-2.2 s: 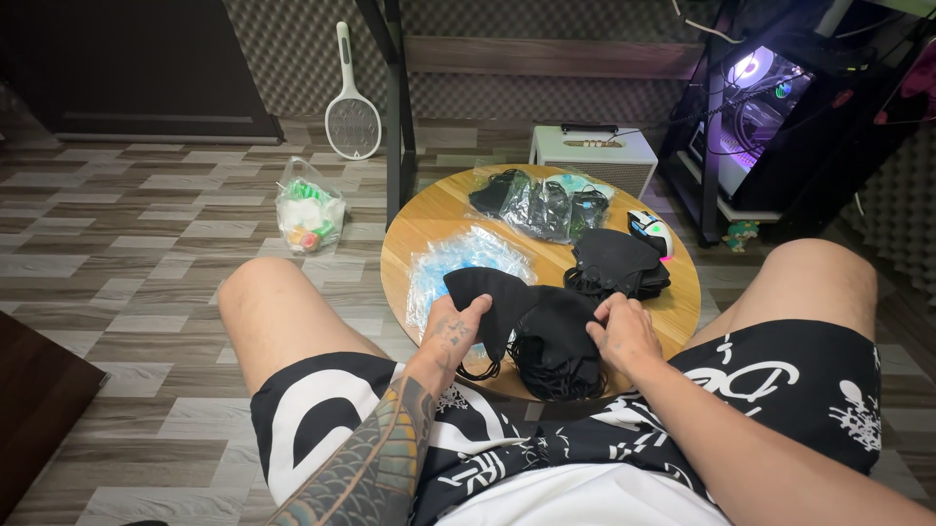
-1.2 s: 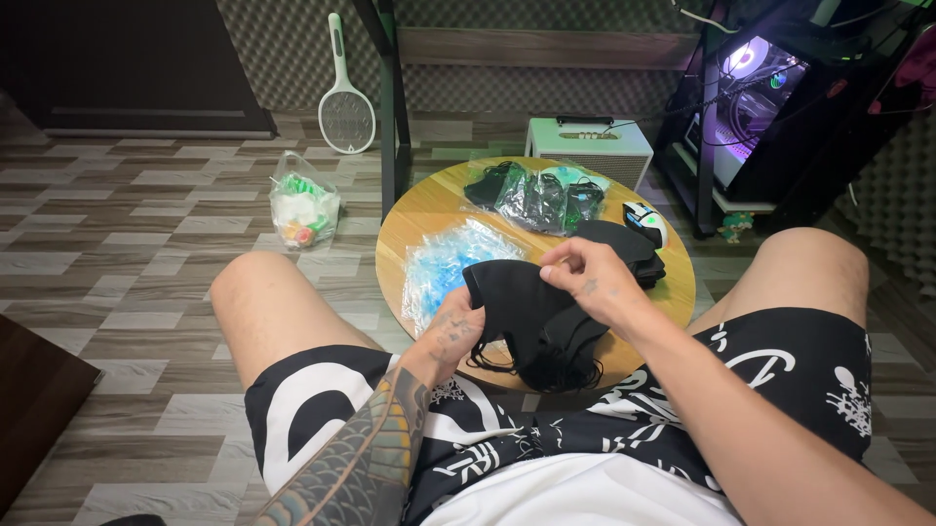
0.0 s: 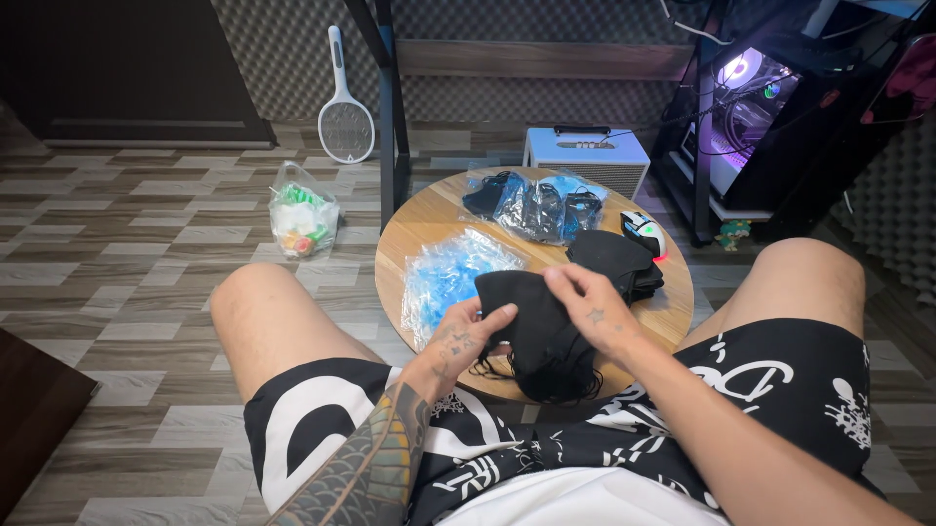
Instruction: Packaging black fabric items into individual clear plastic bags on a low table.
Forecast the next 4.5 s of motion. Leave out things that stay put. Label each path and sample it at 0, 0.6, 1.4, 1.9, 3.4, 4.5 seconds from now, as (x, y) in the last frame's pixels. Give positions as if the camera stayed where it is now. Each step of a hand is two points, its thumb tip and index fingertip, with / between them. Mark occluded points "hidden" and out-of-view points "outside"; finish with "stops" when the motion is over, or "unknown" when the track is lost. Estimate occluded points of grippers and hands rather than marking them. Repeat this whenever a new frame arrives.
stack of black face masks: (519, 302) (501, 300) (495, 303) (481, 301) (506, 292) (489, 292)
black face mask: hidden (558, 328) (558, 328) (562, 309) (519, 294) hidden
left hand: (519, 304)/(517, 310) (498, 297)/(497, 303) (495, 300)/(493, 305) (472, 298)/(466, 301) (497, 284)/(506, 294) (481, 287)/(479, 292)
right hand: (548, 272)/(539, 278) (575, 343)/(590, 310) (580, 325)/(597, 302) (600, 304)/(601, 297) (548, 284)/(541, 258) (572, 318)/(587, 292)

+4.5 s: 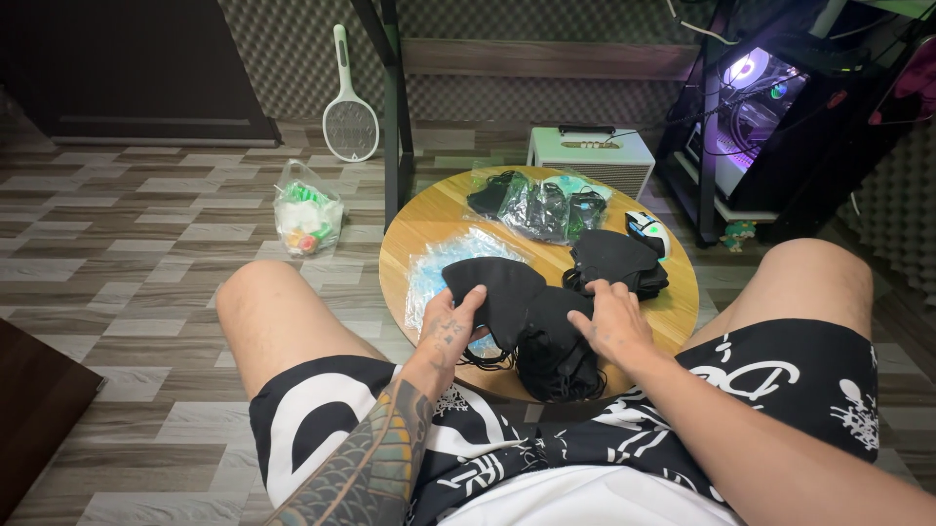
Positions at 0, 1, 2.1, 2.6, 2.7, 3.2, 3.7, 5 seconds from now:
stack of black face masks: (493, 289) (488, 295) (520, 301) (530, 301) (531, 304) (530, 306) (501, 301) (486, 298)
black face mask: (557, 324) (581, 303) (532, 301) hidden hidden hidden hidden hidden
black face mask: hidden hidden hidden hidden hidden hidden (564, 336) (588, 272)
left hand: (485, 284)/(483, 290) (480, 286)/(476, 290) (500, 263)/(517, 287) (492, 262)/(499, 266) (482, 264)/(494, 259) (494, 257)/(507, 267) (493, 289)/(491, 292) (478, 286)/(473, 290)
right hand: (576, 317)/(591, 290) (610, 301)/(610, 291) (560, 285)/(559, 283) (556, 274)/(547, 269) (560, 275)/(548, 269) (553, 279)/(545, 276) (572, 285)/(570, 288) (607, 276)/(608, 269)

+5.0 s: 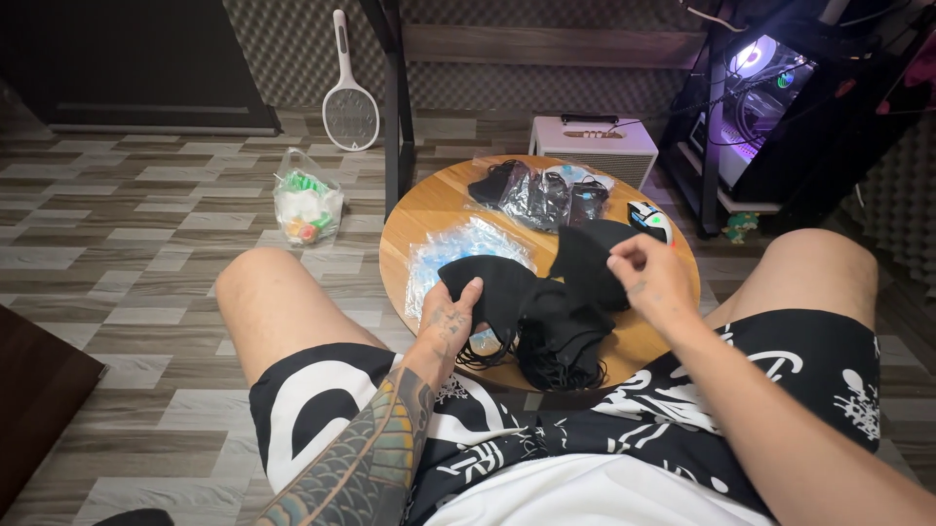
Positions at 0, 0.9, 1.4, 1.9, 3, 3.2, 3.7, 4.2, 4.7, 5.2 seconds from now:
stack of black face masks: (488, 288) (521, 300) (528, 298) (489, 274) (465, 277) (483, 271) (513, 295) (520, 289) (528, 294) (520, 286)
black face mask: (591, 262) (530, 299) hidden hidden hidden hidden hidden hidden hidden hidden
black face mask: hidden hidden hidden (555, 318) (570, 304) (521, 311) (521, 293) hidden hidden hidden
left hand: (480, 276)/(475, 280) (524, 278)/(530, 297) (540, 296)/(536, 303) (490, 267)/(484, 273) (464, 274)/(455, 283) (490, 279)/(482, 287) (534, 293)/(529, 305) (515, 274)/(522, 285) (483, 255)/(494, 251) (524, 275)/(522, 288)
right hand: (611, 266)/(611, 260) (558, 285)/(555, 279) (555, 280)/(552, 275) (575, 304)/(586, 281) (596, 290)/(596, 283) (557, 295)/(556, 294) (553, 282)/(551, 267) (549, 262)/(544, 254) (555, 268)/(541, 265) (546, 248)/(539, 252)

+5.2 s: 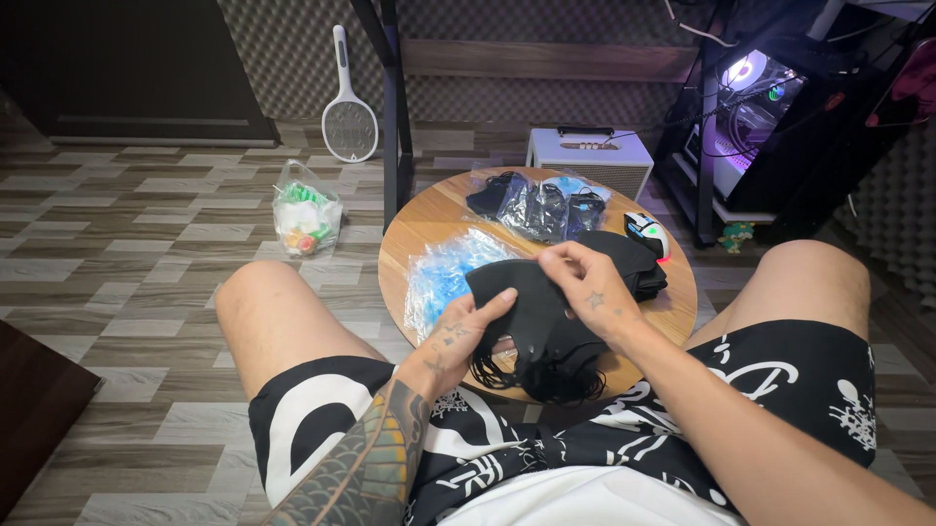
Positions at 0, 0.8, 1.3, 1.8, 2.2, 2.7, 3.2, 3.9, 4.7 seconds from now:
stack of black face masks: (518, 295) (475, 279) (470, 283) (494, 289) (504, 291) (502, 285) (481, 278) stops
black face mask: hidden (555, 327) (585, 285) (508, 292) (510, 290) hidden hidden hidden hidden
black face mask: hidden hidden hidden hidden hidden hidden (557, 329) (557, 329) (531, 342)
left hand: (522, 285)/(520, 297) (467, 274)/(466, 283) (465, 275)/(461, 281) (500, 285)/(498, 288) (498, 264)/(508, 281) (511, 280)/(506, 288) (480, 274)/(470, 285) (483, 275)/(471, 283) (489, 276)/(476, 283)
right hand: (544, 258)/(537, 261) (578, 332)/(594, 312) (603, 275)/(606, 270) (532, 271)/(532, 264) (535, 266)/(537, 260) (535, 256)/(536, 253) (577, 326)/(590, 308) (591, 327)/(601, 312) (545, 307)/(545, 309)

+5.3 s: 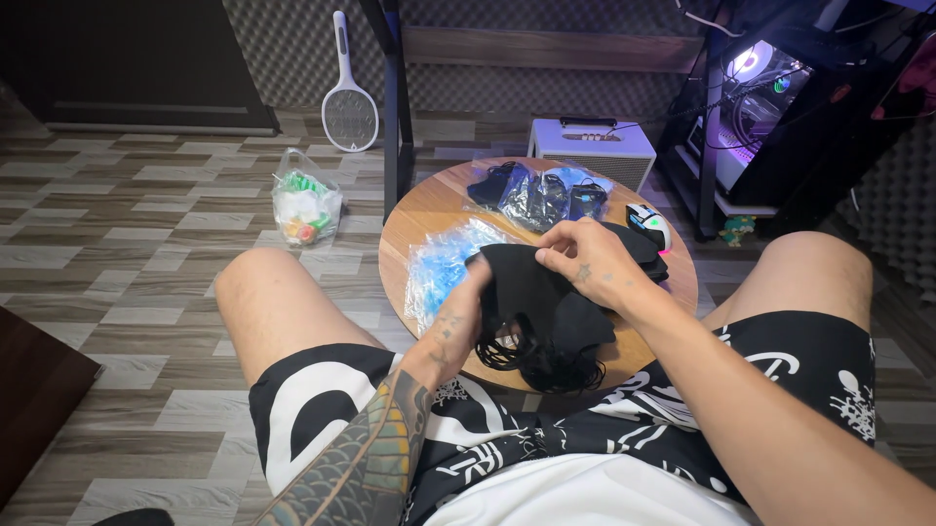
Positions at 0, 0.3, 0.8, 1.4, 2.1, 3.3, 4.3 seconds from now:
stack of black face masks: (516, 282) (512, 277) (514, 282) (484, 273) (485, 275) (518, 281) (573, 274)
black face mask: hidden hidden hidden (559, 321) (559, 321) (526, 280) hidden
left hand: (509, 248)/(521, 280) (520, 270)/(519, 280) (521, 275)/(518, 281) (479, 273)/(474, 278) (481, 273)/(475, 278) (511, 251)/(524, 271) (434, 310)/(401, 315)
right hand: (542, 256)/(539, 246) (539, 248)/(537, 242) (546, 252)/(538, 255) (586, 323)/(598, 302) (595, 319)/(606, 305) (542, 261)/(538, 252) (579, 265)/(600, 278)

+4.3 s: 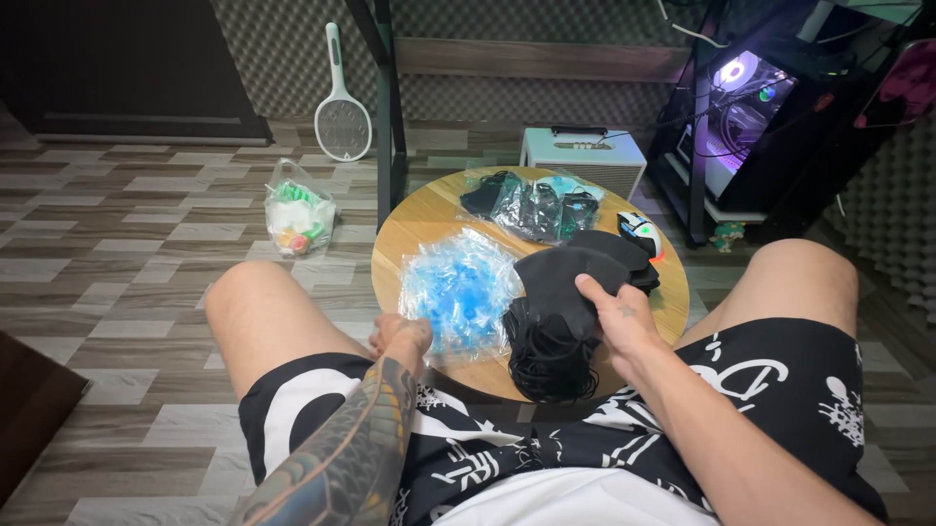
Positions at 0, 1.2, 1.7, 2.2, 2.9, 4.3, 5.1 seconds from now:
stack of black face masks: (565, 282) (556, 284) (539, 308) (556, 299) (523, 276) (593, 225) (559, 294)
clear plastic bag: (453, 300) (455, 287) (449, 308) (450, 308) (447, 288) (529, 273) (546, 294)
left hand: (428, 319)/(394, 325) (421, 274)/(414, 272) (429, 307)/(397, 296) (461, 293)/(445, 304) (479, 254)/(482, 260) (525, 250)/(525, 224) (550, 193)/(533, 165)
right hand: (569, 274)/(591, 286) (567, 272)/(580, 288) (545, 299)/(566, 313) (561, 292)/(582, 310) (533, 264)/(534, 282) (581, 212)/(569, 201) (593, 280)/(578, 278)

